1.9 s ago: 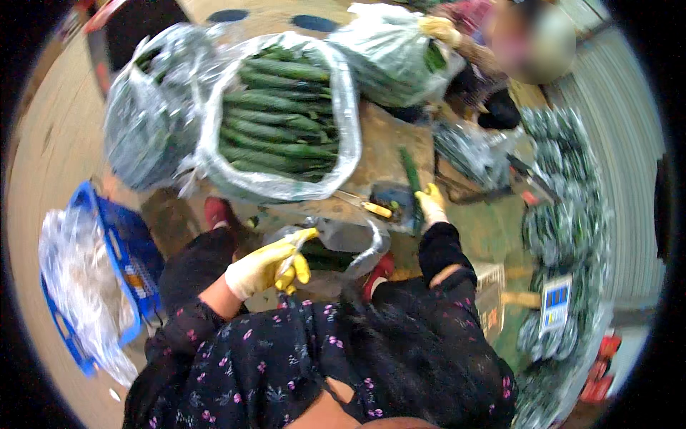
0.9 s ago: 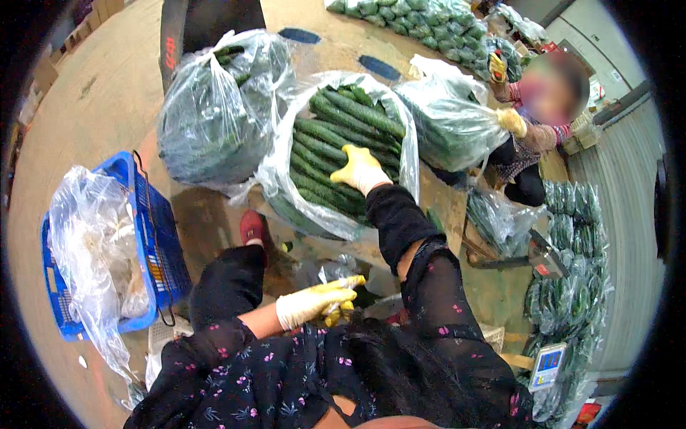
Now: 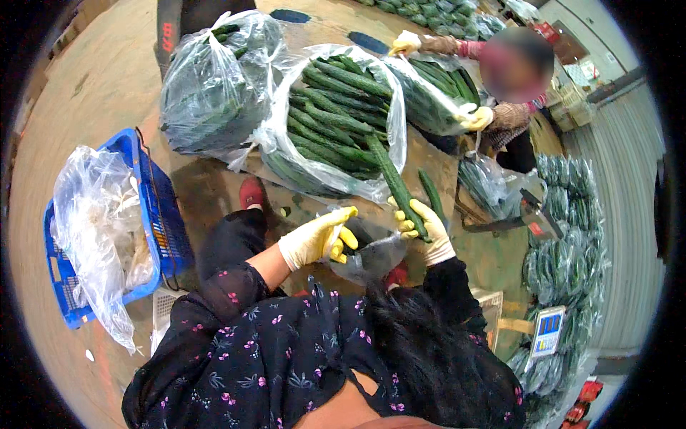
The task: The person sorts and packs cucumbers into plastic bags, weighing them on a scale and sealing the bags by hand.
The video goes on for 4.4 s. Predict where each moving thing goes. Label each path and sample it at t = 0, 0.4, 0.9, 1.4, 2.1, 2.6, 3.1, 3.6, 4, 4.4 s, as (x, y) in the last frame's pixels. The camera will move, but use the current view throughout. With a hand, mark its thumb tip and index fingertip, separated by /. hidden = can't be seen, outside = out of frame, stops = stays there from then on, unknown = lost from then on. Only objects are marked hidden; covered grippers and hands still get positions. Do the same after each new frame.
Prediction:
small clear plastic bag of cucumbers: (364, 249) (367, 253) (358, 257) (368, 245) (360, 240) (364, 242) (369, 244) (371, 247) (367, 254) (363, 263)
green cucumber: (396, 184) (431, 170) (353, 274) hidden hidden hidden hidden hidden hidden hidden
pair of green cucumbers: hidden hidden hidden hidden (326, 119) (331, 111) (336, 136) (419, 123) (407, 182) (410, 222)
left hand: (344, 211)/(358, 212) (340, 211)/(355, 210) (315, 213)/(339, 216) (342, 215)/(356, 217) (340, 224)/(350, 221) (340, 220)/(353, 218) (342, 219)/(355, 217) (334, 217)/(349, 214) stops
right hand: (414, 199)/(393, 201) (399, 219)/(386, 198) (386, 286)/(386, 277) (367, 184)/(364, 170) (344, 132)/(351, 128) (355, 134)/(357, 126) (361, 166)/(362, 151) (416, 190)/(407, 173) (404, 185)/(401, 164) (403, 225)/(403, 204)

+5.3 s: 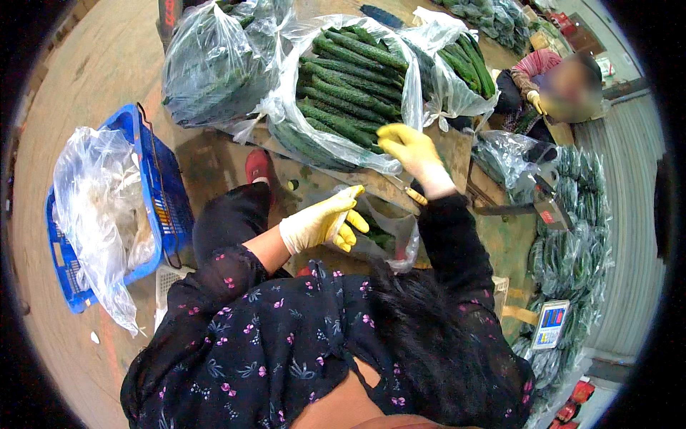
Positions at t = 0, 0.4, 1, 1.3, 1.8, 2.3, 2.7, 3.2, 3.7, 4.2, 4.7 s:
small clear plastic bag of cucumbers: (377, 234) (374, 226) (380, 222) (378, 221) (361, 229) (342, 245) (351, 247) (373, 236) (360, 226) (372, 218) (369, 232)
pair of green cucumbers: (338, 127) (335, 132) (344, 111) (384, 75) (371, 147) (358, 190) (369, 184) (427, 195) (372, 221) (353, 215) hidden
left hand: (352, 197)/(364, 190) (352, 199)/(362, 191) (353, 196)/(362, 188) (351, 194)/(361, 186) (337, 177)/(349, 169) (353, 187)/(358, 171) (372, 215)/(372, 183) (345, 190)/(349, 180) (331, 184)/(347, 183) (329, 180)/(346, 180) (347, 194)/(354, 187)
right hand: (385, 150)/(384, 137) (353, 162)/(365, 138) (356, 139)/(370, 121) (390, 87)/(383, 96) (414, 187)/(375, 197) (388, 228)/(358, 217) (367, 210)/(356, 195) (411, 205)/(410, 181) (367, 237)/(373, 220) (345, 225)/(350, 203) (367, 184)/(363, 183)

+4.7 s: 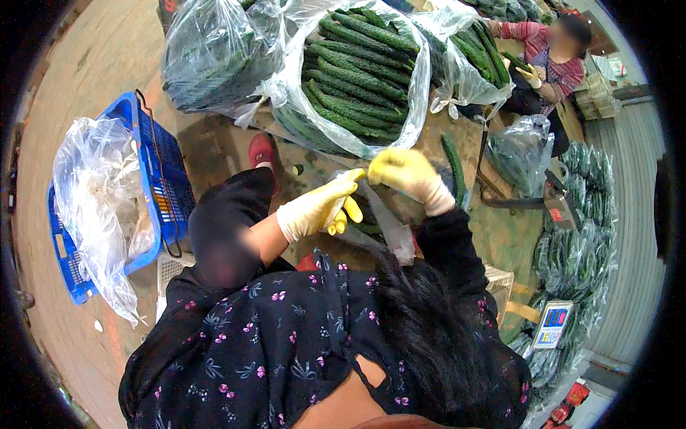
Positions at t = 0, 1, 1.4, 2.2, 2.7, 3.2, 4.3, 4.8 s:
small clear plastic bag of cucumbers: (375, 223) (378, 221) (377, 219) (382, 221) (377, 232) (374, 222) (350, 208) (333, 192)
green cucumber: hidden (342, 109) (353, 100) (422, 124) (394, 184) (358, 223) hidden hidden
left hand: (354, 183)/(362, 175) (363, 192)/(372, 181) (363, 190)/(370, 179) (346, 179)/(361, 172) (342, 174)/(358, 168) (345, 174)/(360, 170) (357, 197)/(362, 185) (364, 195)/(366, 199)
right hand: (375, 172)/(371, 171) (335, 147)/(345, 132) (379, 127)/(381, 110) (419, 169)/(405, 151) (371, 210)/(370, 197) (385, 245)/(391, 236) (292, 101)/(297, 88) (302, 100)/(312, 92)

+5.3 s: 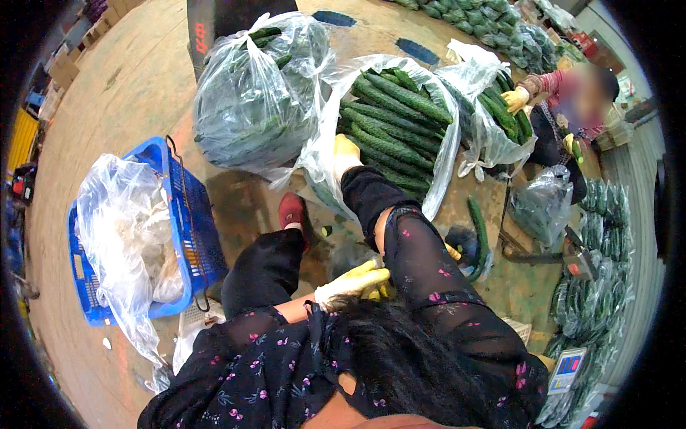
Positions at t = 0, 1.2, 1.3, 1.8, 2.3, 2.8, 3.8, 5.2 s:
small clear plastic bag of cucumbers: (359, 264) (388, 301) (403, 294) (425, 309) (549, 370) (523, 392) (507, 402) (506, 398)
green cucumber: (370, 159) (398, 284) (382, 288) (413, 317) hidden hidden hidden hidden
left hand: (390, 272)/(392, 276) (374, 252)/(390, 244) (381, 259)/(395, 251) (418, 324)/(428, 312) unknown
right hand: (326, 143)/(330, 146) (428, 285)/(425, 278) (405, 295)/(402, 289) (495, 299)/(497, 297) (580, 381)/(582, 376) (527, 424)/(526, 425) outside/(500, 428) (440, 373)/(447, 374)

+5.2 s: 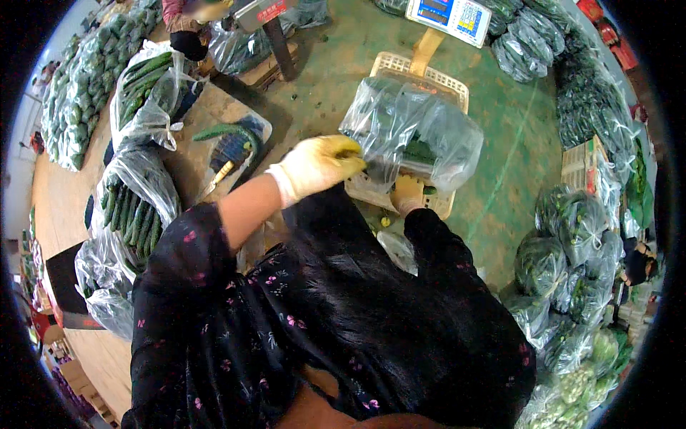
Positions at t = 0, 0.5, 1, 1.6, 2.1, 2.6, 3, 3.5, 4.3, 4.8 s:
small clear plastic bag of cucumbers: (413, 134) (415, 132) (423, 128) (414, 118) stops
green cucumber: hidden (401, 185) (420, 108) (407, 94) hidden hidden hidden hidden hidden hidden
left hand: (355, 166)/(356, 152) (393, 180)/(371, 161) (369, 89)/(387, 74) (346, 80)/(362, 62) (212, 174)/(217, 163) (173, 209)/(177, 202) (177, 210)/(182, 202) (169, 219)/(172, 211) (187, 218)/(192, 212) (164, 228)/(172, 214)
right hand: (392, 188)/(398, 179) (395, 201)/(398, 174) (436, 118)/(432, 109) (415, 102)/(413, 97) (397, 87)/(403, 87) (243, 67)/(240, 63) (148, 206)/(135, 203) (148, 196)/(154, 205) (175, 221)/(166, 214) (177, 230)/(178, 217)

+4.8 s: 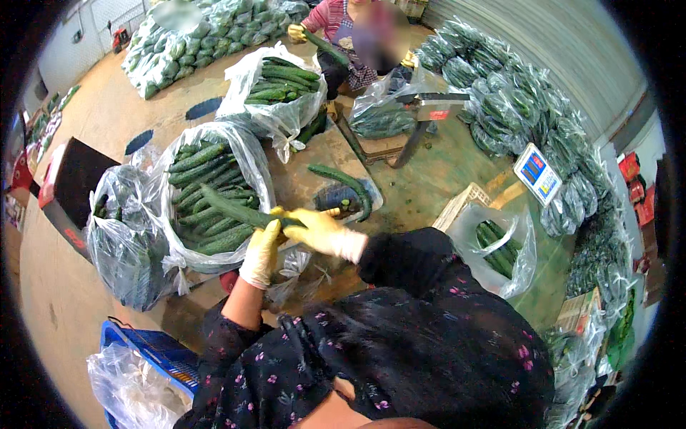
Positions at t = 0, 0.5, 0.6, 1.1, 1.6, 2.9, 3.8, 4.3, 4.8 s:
small clear plastic bag of cucumbers: (495, 249) (495, 249) (495, 249) (491, 234) (490, 249) (492, 244) (517, 242) stops
green cucumber: (247, 213) (486, 223) (519, 244) (528, 255) (489, 255) hidden hidden hidden hidden
left hand: (274, 221)/(283, 214) (442, 251)/(444, 232) (474, 268)/(484, 243) (486, 214)/(483, 213) (515, 212)/(516, 210) (503, 225)/(500, 224) (374, 213)/(367, 205) (314, 224)/(312, 221) (311, 238)/(309, 230)
right hand: (287, 232)/(288, 221) (504, 223)/(486, 209) (545, 244)/(523, 227) (523, 252)/(526, 246) (519, 274)/(519, 271) (564, 270)/(564, 256) (459, 242)/(457, 214) (262, 188)/(257, 180) (243, 188)/(244, 172)

